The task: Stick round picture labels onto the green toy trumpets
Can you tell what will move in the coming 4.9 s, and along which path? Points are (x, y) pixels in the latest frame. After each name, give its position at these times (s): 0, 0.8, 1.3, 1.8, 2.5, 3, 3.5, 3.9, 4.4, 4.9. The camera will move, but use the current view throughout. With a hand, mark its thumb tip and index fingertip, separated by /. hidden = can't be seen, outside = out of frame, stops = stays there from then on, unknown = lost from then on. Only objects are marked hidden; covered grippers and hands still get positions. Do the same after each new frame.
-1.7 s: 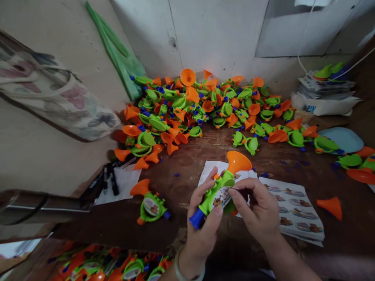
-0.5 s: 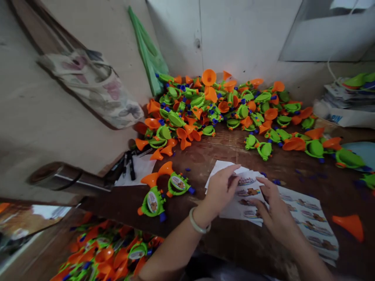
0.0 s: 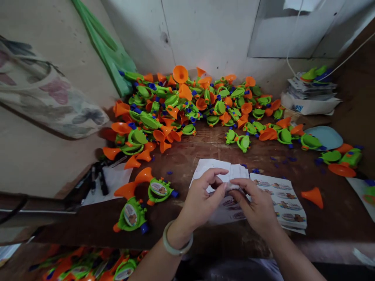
green toy trumpet with orange bell: hidden hidden hidden hidden hidden (149, 120) (145, 123) (238, 190) (230, 182) (232, 183)
white sheet of picture labels: (227, 200) (227, 208) (235, 209) (244, 192) (224, 179) (218, 175) stops
oval picture label: hidden hidden hidden hidden (236, 212) (227, 207) (246, 172) (267, 135) (234, 186) (233, 188)
oval picture label: hidden hidden hidden hidden (258, 206) (249, 200) (261, 180) (301, 145) (268, 144) (270, 147)
left hand: (226, 184)/(228, 174) (220, 177)/(216, 166) (221, 176)/(219, 167) (228, 179)/(223, 167) (218, 152)/(216, 147) (171, 134)/(162, 131) (161, 123)/(157, 123) (204, 196)/(219, 182) (226, 196)/(215, 180) (230, 201)/(216, 184)
right hand: (234, 188)/(229, 185) (240, 199)/(244, 187) (237, 198)/(241, 177) (244, 204)/(234, 205) (250, 218)/(243, 221) (242, 215)/(250, 208) (251, 202)/(250, 197) (237, 179)/(295, 165) (251, 178)/(280, 154) (248, 181)/(278, 157)

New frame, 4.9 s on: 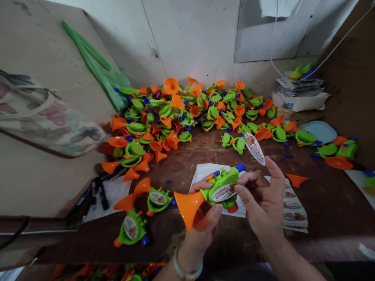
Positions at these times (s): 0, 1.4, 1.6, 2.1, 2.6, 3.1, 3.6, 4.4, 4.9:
green toy trumpet with orange bell: (223, 187) (226, 176) (225, 178) (221, 188) (224, 192) (224, 195) (178, 182) (164, 194) (164, 194)
white sheet of picture labels: (206, 174) (206, 174) (206, 174) (206, 174) (206, 174) (206, 174) (206, 174) (213, 183) (214, 191)
oval picture label: (223, 193) (226, 181) hidden hidden hidden hidden hidden hidden hidden
oval picture label: (255, 149) (267, 138) (263, 150) (228, 195) (225, 197) (226, 197) (195, 194) (168, 191) (168, 191)
left hand: (220, 206)/(208, 190) (213, 191)/(210, 180) (226, 205)/(212, 176) (220, 203)/(212, 178) (222, 210)/(215, 181) (220, 204)/(215, 183) (182, 198)/(188, 184) (209, 198)/(208, 179) (210, 168)/(212, 163)
right hand: (238, 184)/(263, 158) (239, 173)/(268, 151) (232, 187)/(248, 170) (240, 186)/(243, 185) (230, 188)/(235, 186) (233, 185)/(233, 187) (238, 173)/(243, 159) (227, 187)/(227, 176) (232, 196)/(226, 187)

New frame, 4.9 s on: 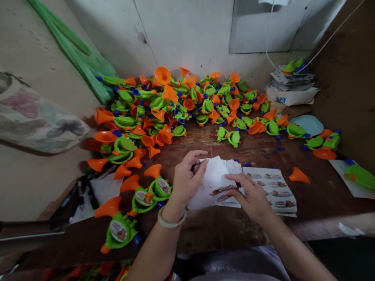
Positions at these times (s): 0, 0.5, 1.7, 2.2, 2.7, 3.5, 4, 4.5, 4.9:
green toy trumpet with orange bell: (179, 130) (179, 130) (179, 130) (179, 130) (180, 128) (184, 155) (201, 201) (202, 186) (217, 196)
white sheet of picture labels: (213, 183) (224, 182) (240, 178) (214, 180) (208, 167) stops
oval picture label: hidden hidden hidden (230, 226) (238, 191) (246, 154) (238, 155) (230, 162) (221, 193)
oval picture label: hidden hidden hidden (232, 213) (231, 196) (253, 160) (266, 156) (288, 161) (254, 147)
left hand: (207, 162)/(208, 156) (201, 163)/(203, 159) (203, 157)/(205, 155) (214, 152)/(211, 147) (189, 132)/(185, 127) (187, 159)/(188, 154) (202, 191)/(189, 176) (206, 183)/(201, 168) (212, 204)/(205, 185)
right hand: (229, 187)/(223, 179) (240, 194)/(230, 205) (242, 193)/(241, 192) (241, 227)/(233, 228) (226, 217)/(223, 202) (232, 190)/(250, 167) (238, 192)/(275, 164) (242, 195)/(295, 166) (232, 183)/(261, 150)

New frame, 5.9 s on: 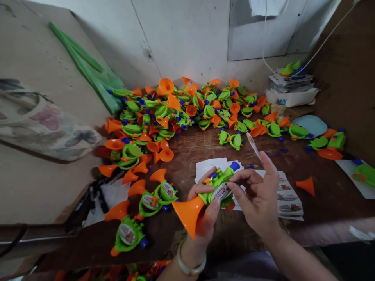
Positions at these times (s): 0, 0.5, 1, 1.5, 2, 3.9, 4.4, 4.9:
green toy trumpet with orange bell: (218, 188) (217, 184) (232, 170) (215, 185) (215, 187) hidden hidden hidden
white sheet of picture labels: (208, 169) (208, 169) (208, 169) (208, 169) (208, 169) (208, 169) (218, 193) (219, 185)
oval picture label: (253, 145) (264, 142) (275, 147) (223, 191) (220, 192) hidden hidden hidden
stack of white backing sheets: (234, 195) (234, 195) (234, 195) (234, 195) (234, 195) (234, 195) (228, 187) (222, 187)
left hand: (216, 199)/(211, 191) (213, 198)/(207, 193) (227, 195)/(216, 174) (215, 201)/(207, 175) (217, 200)/(211, 179) (141, 256)/(134, 244) (212, 205)/(204, 178) (234, 208)/(235, 187)
right hand: (231, 183)/(258, 153) (230, 174)/(260, 150) (233, 182)/(262, 161) (226, 181)/(228, 183) (224, 183)/(224, 183) (137, 276)/(119, 242) (214, 170)/(213, 160) (224, 173)/(223, 166)

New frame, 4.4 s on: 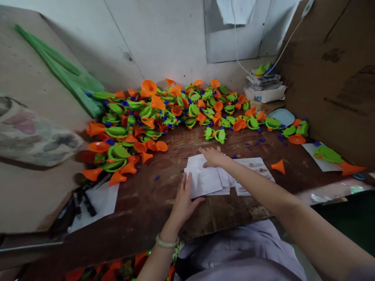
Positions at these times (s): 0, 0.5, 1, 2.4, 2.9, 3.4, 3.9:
green toy trumpet with orange bell: hidden hidden hidden hidden (186, 152) (197, 162) (189, 157)
white sheet of picture labels: (204, 181) (208, 173) (206, 167) stops
white sheet of picture labels: (253, 175) (253, 175) (253, 175) hidden hidden (245, 171) (251, 176)
stack of white backing sheets: (214, 176) (212, 175) (206, 169) stops
heap of green and orange toy trumpets: (169, 112) (169, 112) (169, 112) (177, 123) (175, 123) stops
left hand: (201, 194)/(192, 171) (221, 195)/(221, 177) (231, 198)/(227, 176) (177, 108)/(173, 108) (206, 125)/(207, 115) (183, 170)/(190, 160) (181, 137)/(177, 128)
right hand: (201, 163)/(200, 154) (211, 165)/(210, 159) (235, 140)/(235, 134) unknown

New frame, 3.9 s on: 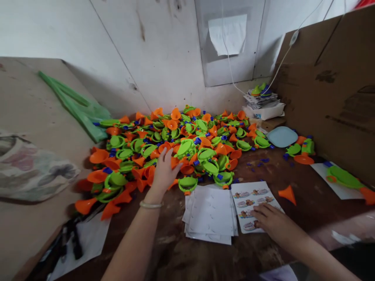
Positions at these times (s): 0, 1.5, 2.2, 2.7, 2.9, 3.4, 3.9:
white sheet of picture labels: (257, 206) (238, 232) (223, 223) (217, 227) (217, 226) (214, 216) (199, 199)
oval picture label: hidden hidden hidden hidden (217, 232) (224, 228) (206, 251)
oval picture label: hidden hidden hidden (213, 231) outside (228, 206) hidden
left hand: (179, 163)/(175, 153) (213, 223)/(207, 197) (208, 228)/(209, 228) (209, 221)/(210, 232) (200, 215)/(202, 218) (210, 206)/(213, 212) (183, 180)/(180, 181)
right hand: (262, 220)/(248, 215) (259, 239)/(247, 243) (248, 214)/(238, 217) (219, 233)/(212, 237) (223, 278)/(212, 265) (233, 230)/(220, 231) (216, 249)/(203, 242)

